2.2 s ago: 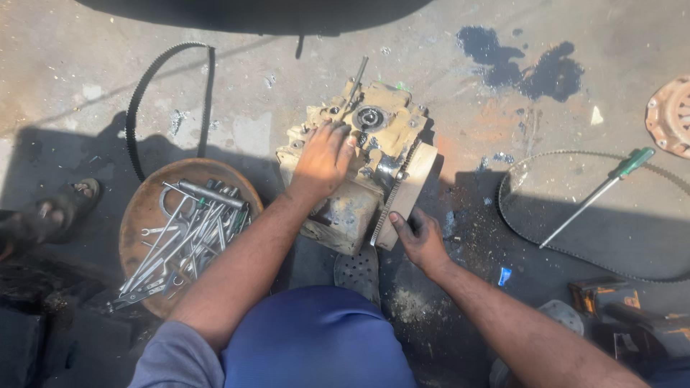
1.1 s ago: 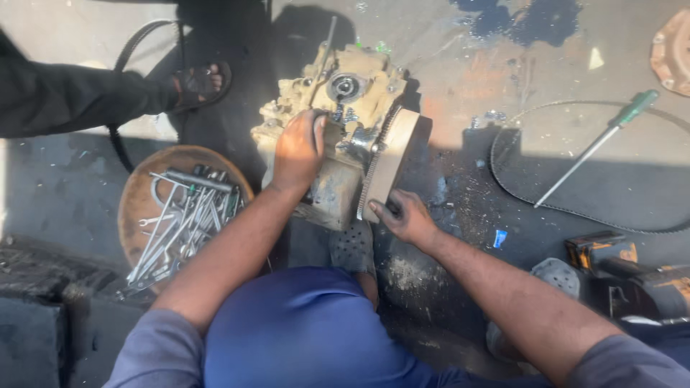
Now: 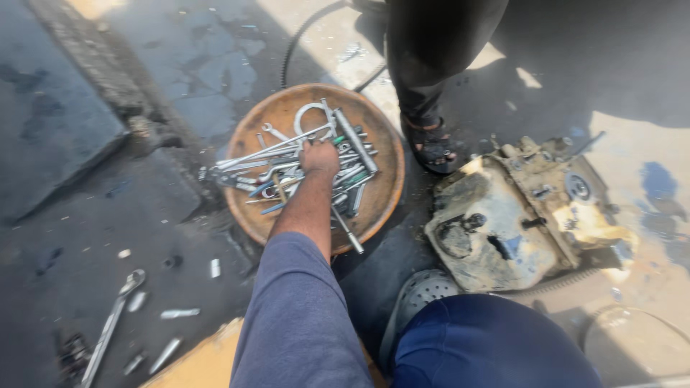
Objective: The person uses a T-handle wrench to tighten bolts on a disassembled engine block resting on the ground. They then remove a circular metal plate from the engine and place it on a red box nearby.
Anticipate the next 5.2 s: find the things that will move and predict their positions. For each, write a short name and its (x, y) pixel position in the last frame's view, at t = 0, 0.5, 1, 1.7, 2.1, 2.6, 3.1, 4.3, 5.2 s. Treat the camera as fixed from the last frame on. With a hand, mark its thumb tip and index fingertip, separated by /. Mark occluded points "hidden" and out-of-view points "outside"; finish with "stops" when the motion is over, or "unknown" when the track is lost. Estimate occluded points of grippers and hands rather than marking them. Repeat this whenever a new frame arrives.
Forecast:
green-handled screwdriver: (341, 140) (341, 126) outside (680, 293) (678, 294) outside outside (675, 270) hidden
left hand: (330, 151)/(327, 147) (332, 148)/(324, 140) outside outside outside outside outside outside outside

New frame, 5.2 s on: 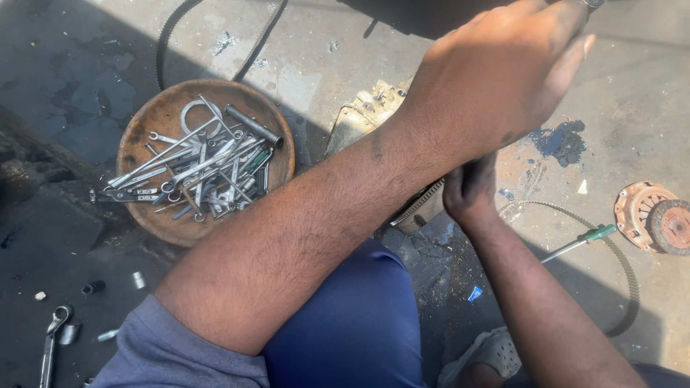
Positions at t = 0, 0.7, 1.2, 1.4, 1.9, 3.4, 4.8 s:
green-handled screwdriver: hidden (473, 170) (499, 156) (509, 150) hidden hidden hidden
left hand: (579, 51)/(572, 10) (563, 33)/(579, 1) (581, 24)/(564, 16) (572, 24)/(556, 19) unknown
right hand: (455, 166)/(481, 141) (450, 169)/(468, 148) (420, 138)/(429, 119) (475, 145)/(482, 131) (415, 145)/(425, 125) (405, 132)/(415, 113) (383, 199)/(389, 181)

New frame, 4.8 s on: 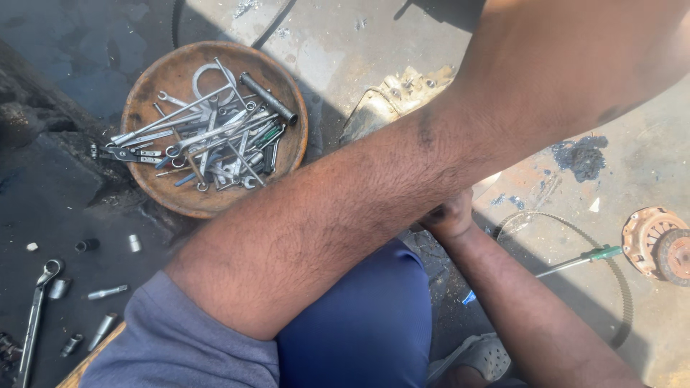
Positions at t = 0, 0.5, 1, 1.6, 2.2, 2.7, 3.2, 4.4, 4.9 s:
green-handled screwdriver: hidden hidden hidden hidden hidden (568, 205) (581, 169) (568, 131) (612, 138)
left hand: (675, 46)/(640, 55) (676, 59)/(639, 68) (676, 61)/(633, 69) (675, 54)/(629, 65) (667, 17)/(619, 37) (662, 11)/(645, 23) outside outside outside/(681, 20)
right hand: (409, 188)/(417, 169) (410, 188)/(419, 191) (410, 149)/(423, 131) (383, 189)/(393, 169) (399, 161)/(408, 150) (591, 192)/(580, 207) (659, 148)/(636, 165) (616, 84)/(607, 110) (680, 91)/(663, 115)

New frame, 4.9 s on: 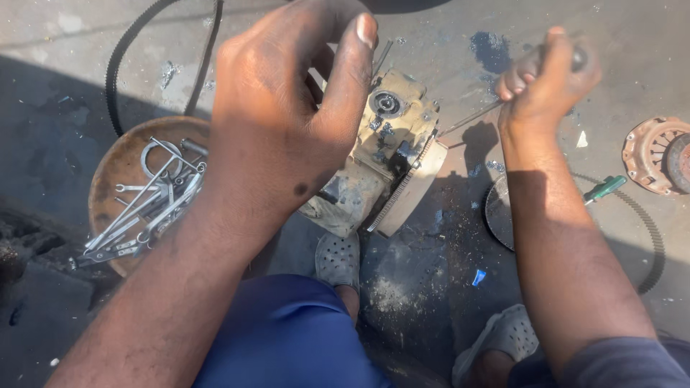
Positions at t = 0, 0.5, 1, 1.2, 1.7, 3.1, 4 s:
green-handled screwdriver: (505, 100) (499, 118) (467, 91) (468, 99) (538, 129) hidden hidden
left hand: (357, 31)/(361, 49) (355, 53)/(353, 55) (352, 83)/(342, 83) (368, 78)/(355, 87) (392, 56)/(390, 54) (318, 57)/(314, 64) (315, 57)/(310, 67)
right hand: (547, 34)/(542, 62) (555, 86)/(543, 103) (487, 43)/(493, 49) (496, 51)/(500, 63) (621, 66)/(590, 108) (424, 127)/(431, 112) (408, 138)/(415, 140)

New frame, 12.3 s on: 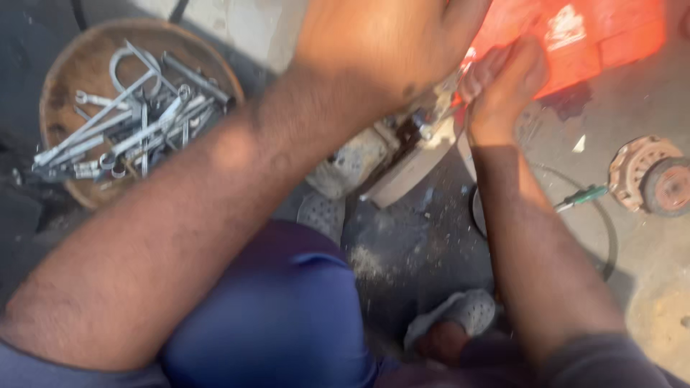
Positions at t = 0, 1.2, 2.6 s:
green-handled screwdriver: (464, 101) (549, 155) (481, 73)
left hand: (444, 20)/(448, 11) outside/(453, 2) (490, 89)/(467, 85)
right hand: (527, 77)/(508, 100) (671, 111)/(612, 136) (387, 208)/(396, 208)

